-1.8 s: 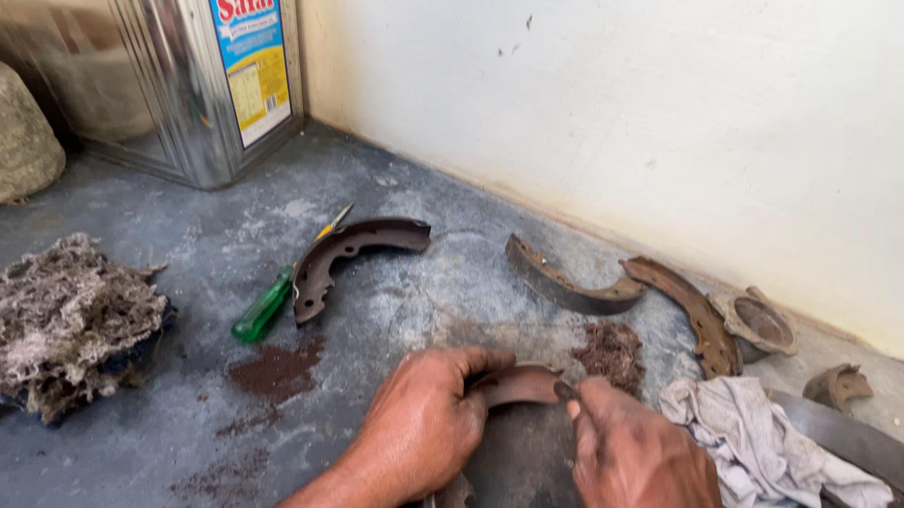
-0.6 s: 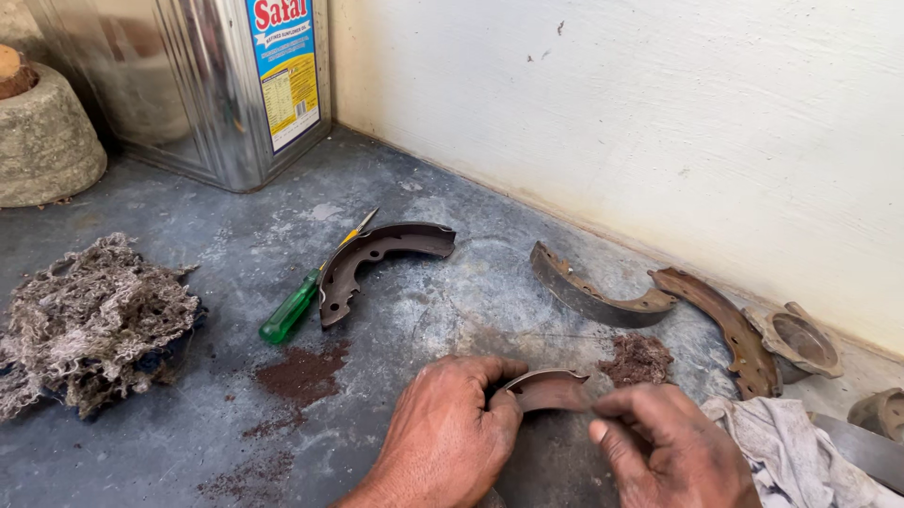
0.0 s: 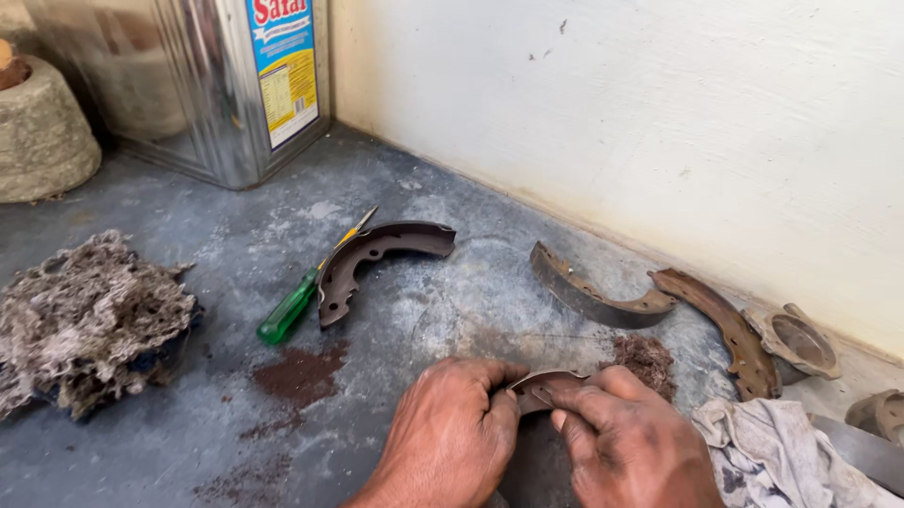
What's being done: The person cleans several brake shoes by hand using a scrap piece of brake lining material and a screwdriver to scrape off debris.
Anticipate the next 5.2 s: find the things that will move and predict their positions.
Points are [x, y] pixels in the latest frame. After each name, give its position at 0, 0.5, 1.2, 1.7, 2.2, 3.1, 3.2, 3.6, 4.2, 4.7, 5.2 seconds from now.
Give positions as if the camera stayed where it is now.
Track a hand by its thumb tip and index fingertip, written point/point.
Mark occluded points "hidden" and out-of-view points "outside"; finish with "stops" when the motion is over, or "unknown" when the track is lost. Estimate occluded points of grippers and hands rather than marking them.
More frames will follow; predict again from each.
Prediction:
dark rusty curved brake shoe: [525, 395] [528, 396] [527, 395] [529, 397] [526, 394] [525, 398] [525, 396] [504, 428] [495, 434] [499, 440] [528, 395]
flat grey scraping strip: [561, 402] [583, 400] [608, 401] [579, 413] [598, 411] [593, 410] [583, 414] [639, 400] [616, 401] [603, 412] [620, 390]
left hand: [507, 400]/[516, 382] [508, 401]/[517, 380] [506, 402]/[516, 378] [510, 397]/[518, 367] [505, 401]/[514, 377] [513, 394]/[520, 370] [506, 400]/[513, 373] [497, 347]/[511, 329] [484, 351]/[504, 330] [495, 372]/[509, 343] [511, 406]/[515, 371]
right hand: [566, 421]/[559, 400] [586, 418]/[579, 401] [591, 423]/[586, 417] [566, 425]/[563, 409] [571, 420]/[567, 401] [574, 424]/[570, 406] [564, 420]/[559, 398] [643, 405]/[650, 396] [611, 412]/[608, 394] [596, 419]/[590, 403] [614, 393]/[617, 371]

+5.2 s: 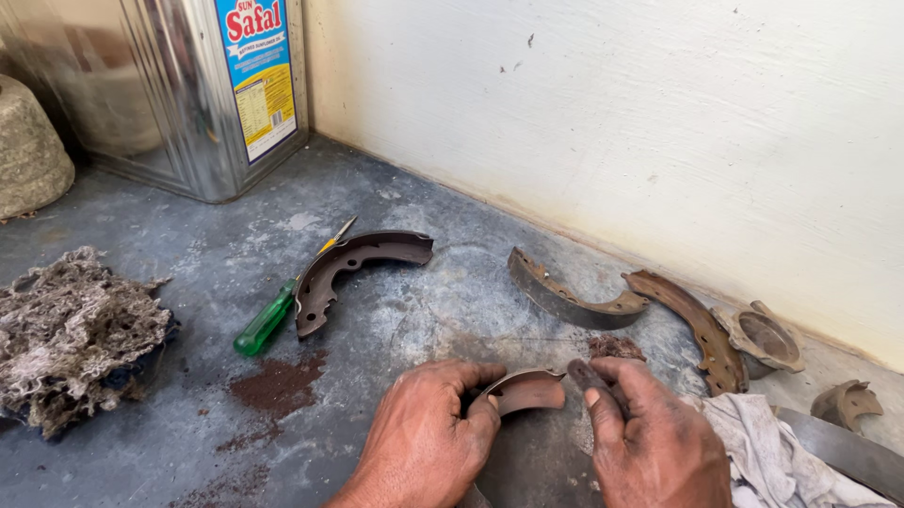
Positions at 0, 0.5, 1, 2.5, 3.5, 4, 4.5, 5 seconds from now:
dark rusty curved brake shoe: [506, 395] [505, 394] [504, 391] [503, 399] [496, 406] [499, 409] [481, 454] [485, 433]
flat grey scraping strip: [596, 388] [600, 372] [579, 369] [592, 389] [585, 407] [572, 419] [573, 423] [574, 406]
left hand: [489, 406]/[494, 373] [485, 402]/[495, 375] [490, 399]/[498, 372] [488, 406]/[490, 377] [474, 397]/[484, 370] [490, 397]/[495, 377] [487, 395]/[490, 377] [491, 384]/[494, 368]
right hand: [590, 392]/[594, 370] [578, 374]/[587, 337] [584, 380]/[584, 341] [587, 383]/[585, 349] [582, 420]/[578, 392] [553, 438]/[556, 404] [564, 436]/[561, 400] [557, 418]/[557, 383]

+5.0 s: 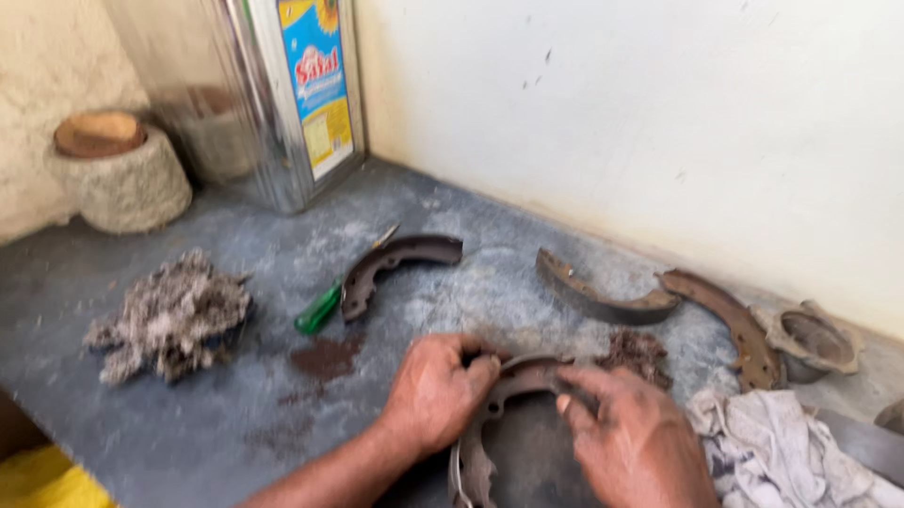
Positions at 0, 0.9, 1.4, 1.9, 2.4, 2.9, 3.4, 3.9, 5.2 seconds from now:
dark rusty curved brake shoe: [487, 411] [477, 413] [488, 413] [491, 416] [492, 420] [496, 420] [484, 411] [505, 396] [508, 411]
flat grey scraping strip: [578, 394] [569, 390] [583, 391] [611, 406] [601, 399] [610, 397] [635, 400] [614, 388] [607, 350]
left hand: [491, 366]/[500, 355] [541, 340]/[560, 338] [537, 334]/[563, 315] [534, 319]/[553, 299] [536, 331]/[551, 305] [549, 341]/[551, 303] [551, 370]/[569, 361] [558, 330]/[572, 326] [568, 341]/[589, 354]
right hand: [558, 403]/[564, 372] [560, 404]/[566, 383] [575, 410]/[576, 387] [592, 427]/[596, 401] [590, 422]/[593, 394] [606, 408]/[613, 390] [633, 409]/[639, 390] [615, 394]/[620, 368] [608, 362]/[611, 331]

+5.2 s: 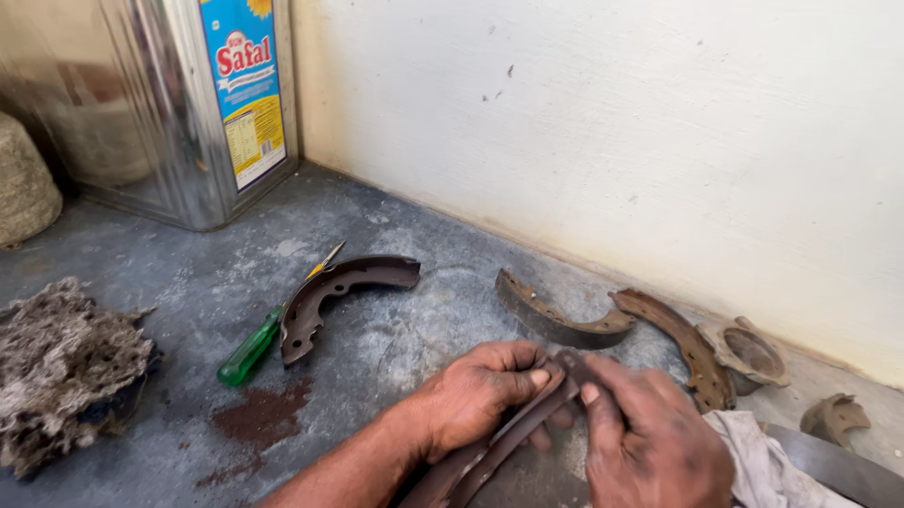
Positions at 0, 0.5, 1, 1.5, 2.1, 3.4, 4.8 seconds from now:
dark rusty curved brake shoe: [487, 454] [494, 452] [505, 442] [495, 443] [499, 436] [491, 422] [490, 430]
flat grey scraping strip: [590, 381] [587, 391] [564, 395] [537, 416] [541, 414] [500, 456] [547, 421]
left hand: [550, 373]/[570, 385] [543, 368]/[566, 375] [543, 368]/[560, 362] [528, 352]/[552, 346] [524, 352]/[545, 347] [517, 323]/[537, 309] [519, 340]/[541, 337]
right hand: [593, 394]/[593, 361] [589, 394]/[591, 364] [564, 404]/[571, 381] [545, 416]/[549, 400] [540, 417]/[544, 393] [509, 460]/[510, 434] [542, 420]/[544, 397]

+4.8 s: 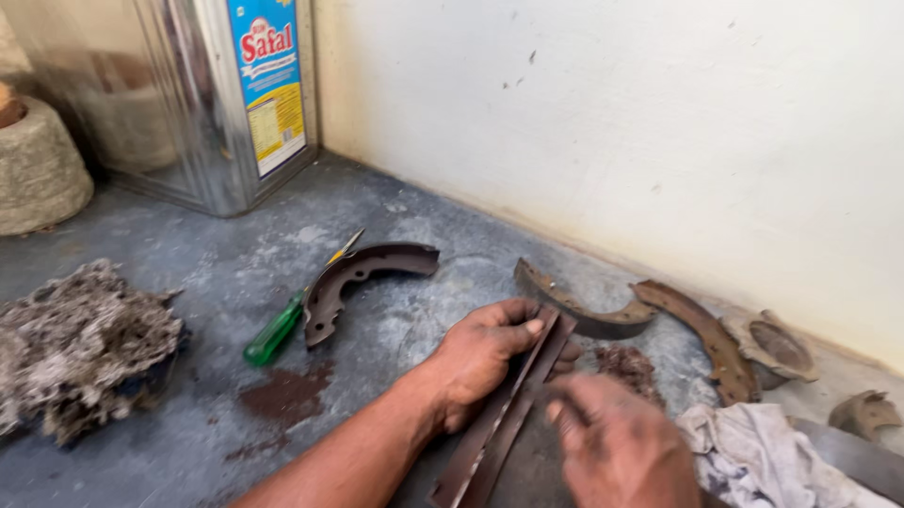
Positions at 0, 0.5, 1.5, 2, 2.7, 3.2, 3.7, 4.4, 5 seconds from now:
dark rusty curved brake shoe: [506, 411] [508, 407] [502, 393] [497, 387] [501, 369] [526, 402] [522, 409] [520, 431] [515, 417]
flat grey scraping strip: [562, 402] [534, 415] [530, 418] [516, 432] [547, 417] [615, 372] [735, 392] [764, 442] [764, 442]
small rust-brown wad of rag: [626, 371] [626, 371] [626, 371] [626, 371] [626, 371] [626, 371] [626, 371] [571, 351] [544, 394]
left hand: [534, 323]/[556, 320] [536, 311]/[556, 310] [523, 295]/[546, 296] [521, 291]/[539, 288] [517, 274]/[533, 262] [545, 336]/[571, 334] [550, 329]/[572, 334] [553, 328]/[567, 332] [540, 323]/[559, 330]
right hand: [557, 401]/[559, 379] [540, 420]/[543, 396] [538, 433]/[538, 415] [526, 441]/[520, 423] [553, 447]/[554, 427] [619, 381]/[623, 355] [731, 402]/[765, 364] [556, 387]/[569, 336] [541, 428]/[532, 392]

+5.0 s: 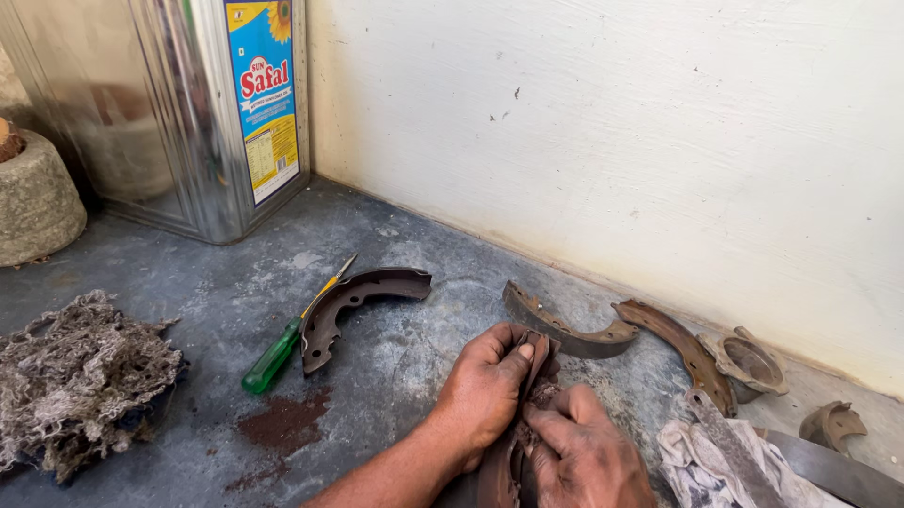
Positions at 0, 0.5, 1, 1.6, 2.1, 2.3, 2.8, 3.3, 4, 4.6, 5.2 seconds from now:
dark rusty curved brake shoe: [508, 437] [503, 440] [516, 436] [502, 423] [501, 413] [497, 410] [487, 418] [512, 441] [496, 413] [482, 397] [488, 413]
small rust-brown wad of rag: [537, 416] [527, 440] [613, 406] [520, 452] [511, 430] [527, 463] [519, 507] [553, 415] [545, 486] [488, 475] [557, 463]
left hand: [531, 345]/[549, 351] [529, 345]/[548, 347] [542, 351]/[555, 360] [525, 322]/[536, 322] [511, 306]/[522, 303] [515, 301]/[525, 308] [506, 299]/[518, 308] [543, 315]/[546, 296] [510, 294]/[530, 290] [494, 289]/[515, 291] [496, 291]/[516, 290]
right hand: [533, 448]/[525, 412] [534, 475]/[517, 451] [629, 411]/[634, 377] [524, 475]/[520, 453] [525, 449]/[527, 411] outside/[527, 425] outside/[535, 502] [544, 424]/[548, 399] [591, 478]/[570, 473] [532, 481]/[502, 448] [543, 474]/[535, 447]

